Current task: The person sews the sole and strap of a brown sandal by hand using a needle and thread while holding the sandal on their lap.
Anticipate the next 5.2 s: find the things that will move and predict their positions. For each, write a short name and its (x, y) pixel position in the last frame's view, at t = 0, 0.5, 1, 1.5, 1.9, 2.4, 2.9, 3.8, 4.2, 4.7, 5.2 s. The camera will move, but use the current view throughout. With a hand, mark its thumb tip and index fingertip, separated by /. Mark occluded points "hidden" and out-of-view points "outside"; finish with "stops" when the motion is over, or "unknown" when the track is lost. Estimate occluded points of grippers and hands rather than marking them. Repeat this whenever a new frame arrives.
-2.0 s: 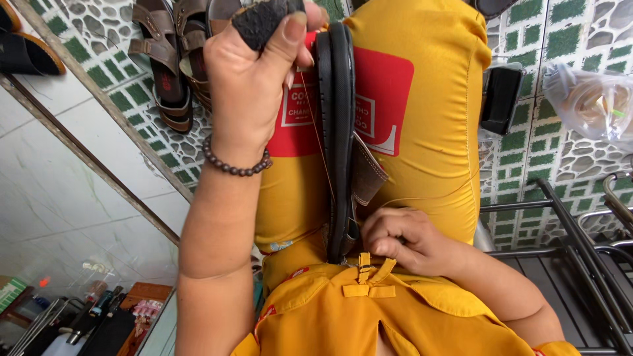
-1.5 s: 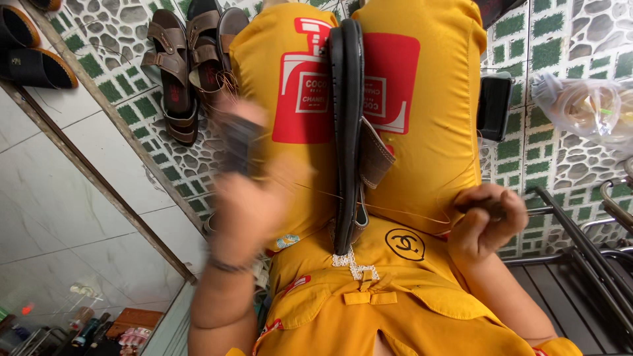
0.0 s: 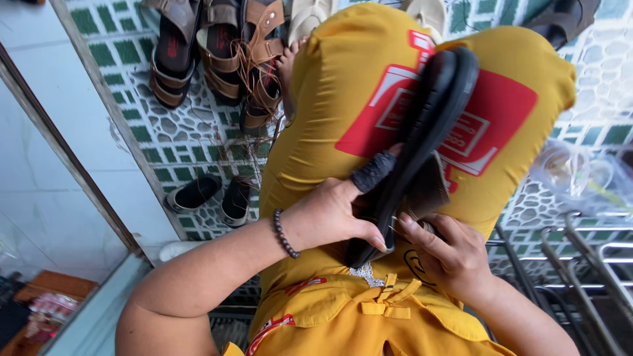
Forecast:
brown sandal with black sole: (415, 163) (415, 159) (417, 167) (416, 165) (414, 164) (401, 175) (401, 175) (401, 175) (401, 175) (401, 175) (397, 179)
sewing awl with dark handle: (423, 226) hidden hidden hidden hidden hidden hidden outside (582, 266) (473, 248) (410, 251)
orange-brown sewing thread: hidden hidden (294, 198) (400, 221) (398, 218) (360, 191) (359, 199) (371, 223) (403, 199) (383, 169) (389, 232)
left hand: (383, 246)/(393, 178) (386, 248)/(374, 185) (381, 242)/(363, 223) (398, 234)/(392, 212) (393, 224)/(390, 197) (341, 166)/(334, 159) (399, 284)/(376, 294) (368, 249)/(365, 232) (416, 168)/(424, 142) (372, 27)/(377, 4) (405, 253)/(374, 174)
right hand: (420, 233)/(404, 219) (409, 230)/(407, 222) (411, 235)/(414, 222) (434, 238)/(418, 220) (443, 236)/(422, 218) (442, 268)/(444, 232) (421, 242)/(420, 237) outside (440, 283)/(432, 282) (498, 243)/(467, 243) (414, 262)/(417, 241)

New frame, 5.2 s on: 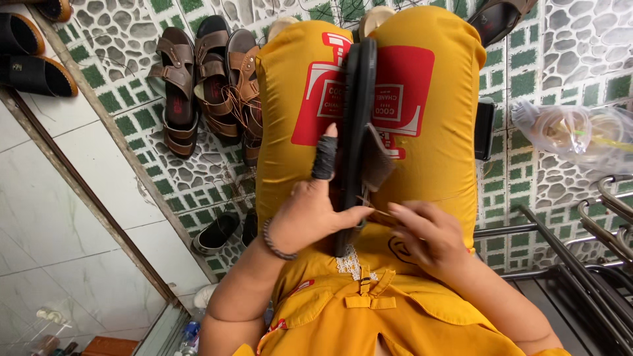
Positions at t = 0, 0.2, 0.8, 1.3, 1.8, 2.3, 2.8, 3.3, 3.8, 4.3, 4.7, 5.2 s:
brown sandal with black sole: (357, 148) (351, 148) (352, 143) (363, 143) (376, 128) (383, 141) (371, 137) (377, 148) (370, 135) (361, 145) stops
sewing awl with dark handle: (391, 217) (366, 197) (360, 190) (373, 190) (379, 186) (385, 183) hidden hidden hidden (445, 224) (401, 218) (525, 198)
orange-brown sewing thread: (366, 203) (362, 201) (351, 194) (342, 193) (332, 192) (322, 191) (341, 184) (361, 177) (367, 187) (373, 198) (329, 190) (325, 183)
left hand: (377, 213)/(337, 149) (357, 207)/(337, 121) (350, 207)/(329, 120) (353, 213)/(350, 164) (357, 204)/(341, 178) (318, 208)/(309, 188) (356, 211)/(336, 210) (362, 196)/(349, 162) (366, 201)/(345, 127) (333, 221)/(324, 204) (321, 217)/(296, 181) (388, 253)/(375, 251)
right hand: (397, 227)/(393, 205) (375, 209)/(365, 192) (373, 204)/(362, 188) (392, 206)/(380, 189) (378, 187)/(369, 173) (387, 196)/(377, 185) (374, 189)/(367, 183) (425, 200)/(402, 190) (440, 208)/(418, 190) (439, 218)/(433, 189) (399, 201)/(394, 189) (399, 208)/(379, 199)

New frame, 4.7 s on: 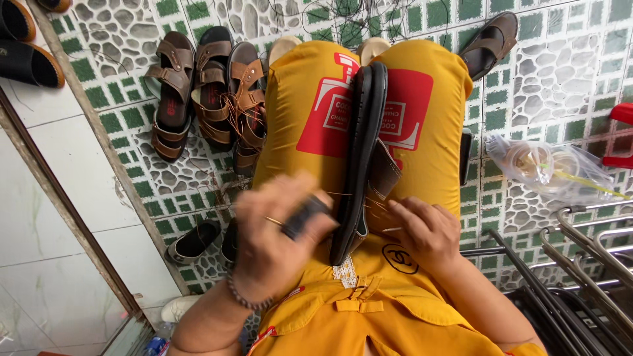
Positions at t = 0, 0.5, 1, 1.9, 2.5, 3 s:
brown sandal with black sole: (364, 163) (364, 163) (364, 163) (364, 163) (354, 174) (351, 165)
sewing awl with dark handle: (398, 229) (504, 219) (583, 211) (465, 205) (392, 213) (358, 193)
orange-brown sewing thread: (341, 196) (330, 191) (341, 207) (342, 151) (405, 201) (349, 195)
left hand: (331, 221)/(311, 185) (388, 261)/(375, 258) (340, 222)/(338, 223) (255, 8)/(246, 18) (385, 171)/(360, 139) (381, 164)/(353, 144)
right hand: (396, 213)/(392, 202) (397, 220)/(379, 210) (630, 199)/(630, 210) (516, 179)/(476, 189) (399, 227)/(398, 210) (372, 206)/(363, 190)

